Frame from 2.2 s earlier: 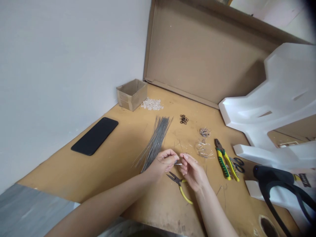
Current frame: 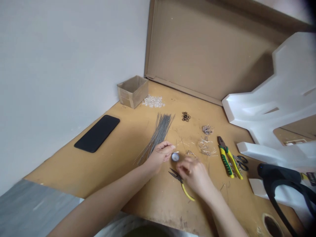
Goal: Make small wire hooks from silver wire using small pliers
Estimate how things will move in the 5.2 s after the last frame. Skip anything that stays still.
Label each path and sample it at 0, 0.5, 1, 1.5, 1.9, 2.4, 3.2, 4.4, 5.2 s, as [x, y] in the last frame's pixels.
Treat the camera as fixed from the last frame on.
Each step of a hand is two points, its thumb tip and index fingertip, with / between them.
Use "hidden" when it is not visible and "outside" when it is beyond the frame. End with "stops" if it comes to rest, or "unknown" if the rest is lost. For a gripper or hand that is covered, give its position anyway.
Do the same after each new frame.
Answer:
silver wire with a shiny round disc: [176, 155] [176, 155] [175, 155] [175, 154] [176, 156] [179, 158] [179, 159] stops
left hand: [176, 146]/[172, 150] [177, 147]/[171, 150] [176, 146]/[171, 149] [176, 147]/[170, 150] [177, 150]/[172, 153] [180, 155]/[177, 158] [181, 155]/[177, 159] stops
right hand: [178, 169]/[175, 172] [167, 187]/[163, 186] [181, 158]/[180, 160] [178, 156]/[177, 158] [179, 155]/[177, 156] [187, 154]/[184, 155] [185, 155]/[183, 156] stops

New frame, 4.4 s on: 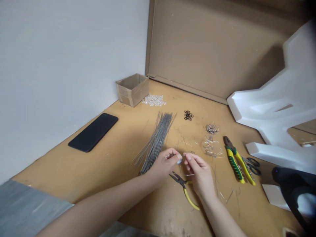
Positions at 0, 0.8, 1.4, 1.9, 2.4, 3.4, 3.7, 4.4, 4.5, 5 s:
small yellow-handled needle-nose pliers: [185, 186] [185, 186] [185, 186] [185, 186] [185, 186] [185, 186] [185, 186] [185, 186] [186, 186] [189, 181]
silver wire with a shiny round disc: [181, 160] [183, 161] [183, 162] [184, 160] [185, 158] [190, 163] [189, 160] [181, 161] [180, 161] [179, 162]
left hand: [182, 155]/[179, 160] [184, 157]/[180, 162] [184, 157]/[180, 163] [186, 157]/[183, 162] [185, 155]/[183, 156] [189, 160]/[190, 165] [188, 163]/[189, 161] [182, 152]/[179, 156] [182, 152]/[179, 155] [179, 149]/[178, 154]
right hand: [187, 156]/[184, 154] [187, 158]/[185, 155] [185, 160]/[182, 157] [185, 161]/[184, 155] [196, 157]/[193, 152] [196, 157]/[193, 153] [192, 158]/[189, 155] [192, 199]/[185, 179] [196, 202]/[185, 181] [198, 198]/[188, 181]

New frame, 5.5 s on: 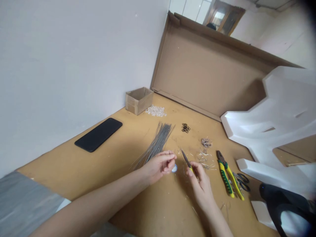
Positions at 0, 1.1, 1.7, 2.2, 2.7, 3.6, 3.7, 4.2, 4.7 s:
small yellow-handled needle-nose pliers: [190, 167] [193, 170] [194, 171] [186, 172] [196, 174] [194, 169] [191, 172] [191, 174] [200, 172]
silver wire with a shiny round disc: [175, 165] [177, 162] [177, 163] [176, 163] [178, 164] [179, 166] [178, 166] [177, 165] [184, 169]
left hand: [175, 155]/[174, 159] [177, 158]/[175, 162] [178, 158]/[175, 163] [177, 159]/[175, 163] [179, 160]/[176, 164] [182, 167]/[181, 176] [182, 169]/[181, 180] [182, 164]/[181, 184] [182, 166]/[184, 167]
right hand: [189, 171]/[188, 165] [192, 175]/[192, 169] [191, 177]/[192, 170] [187, 178]/[186, 172] [192, 179]/[193, 171] [187, 174]/[185, 168] [185, 175]/[183, 171] [184, 176]/[183, 176] [192, 172]/[192, 174]

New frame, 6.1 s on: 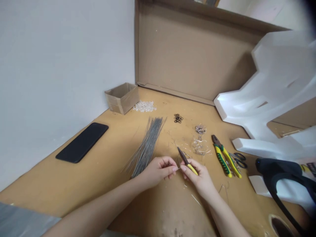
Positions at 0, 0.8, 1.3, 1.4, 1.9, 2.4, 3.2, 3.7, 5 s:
small yellow-handled needle-nose pliers: [188, 164] [203, 156] [191, 160] [191, 159] [184, 166] [184, 166] [183, 167] [183, 167] [184, 157]
silver wire with a shiny round disc: [178, 168] [172, 163] [171, 162] [172, 162] [169, 158] [170, 158] [169, 159] [168, 159] [170, 156]
left hand: [178, 169]/[175, 171] [176, 163]/[170, 166] [174, 160]/[171, 164] [172, 157]/[168, 163] [169, 152]/[166, 156] [170, 154]/[168, 158] [168, 158]/[166, 162] [168, 158]/[167, 162] [174, 148]/[168, 151]
right hand: [181, 166]/[181, 168] [196, 157]/[194, 161] [189, 162]/[188, 161] [189, 162]/[187, 160] [182, 168]/[181, 165] [183, 168]/[181, 167] [181, 170]/[180, 166] [181, 170]/[180, 167] [183, 159]/[179, 160]

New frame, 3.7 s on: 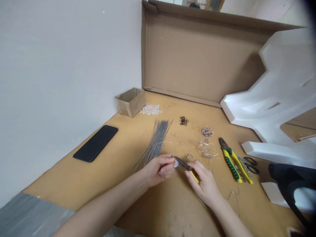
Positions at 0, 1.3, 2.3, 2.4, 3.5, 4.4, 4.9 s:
small yellow-handled needle-nose pliers: [190, 170] [190, 159] [192, 165] [192, 164] [200, 157] [203, 154] [193, 161]
left hand: [175, 160]/[173, 164] [180, 150]/[174, 153] [178, 152]/[176, 158] [179, 152]/[176, 158] [173, 145]/[179, 150] [177, 149]/[178, 154] [179, 153]/[179, 159]
right hand: [188, 173]/[186, 170] [189, 161]/[185, 162] [191, 166]/[188, 163] [191, 166]/[189, 163] [199, 160]/[197, 158] [203, 156]/[199, 160] [194, 162]/[194, 157]

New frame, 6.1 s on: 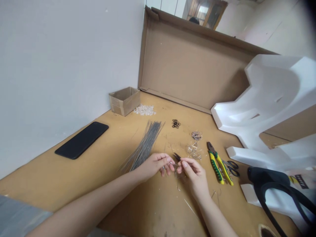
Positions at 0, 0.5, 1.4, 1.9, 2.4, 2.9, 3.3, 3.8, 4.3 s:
small yellow-handled needle-nose pliers: [183, 165] [183, 165] [183, 165] [183, 165] [183, 165] [185, 165] [199, 160] [190, 158] [187, 156]
silver wire with a shiny round disc: [174, 165] [167, 163] [167, 163] [171, 167] [164, 161] [164, 162] [164, 162] [163, 162] [173, 163]
left hand: [173, 158]/[174, 164] [172, 158]/[175, 158] [170, 156]/[172, 161] [172, 162]/[172, 169] [167, 150]/[169, 155] [166, 150]/[169, 155] [166, 150]/[169, 156] [167, 151]/[169, 154] [174, 163]/[172, 162]
right hand: [183, 164]/[181, 161] [187, 161]/[185, 158] [184, 162]/[179, 161] [179, 167]/[174, 168] [194, 166]/[192, 162] [192, 178]/[186, 162] [193, 164]/[194, 161] [181, 162]/[184, 158] [177, 158]/[180, 155]

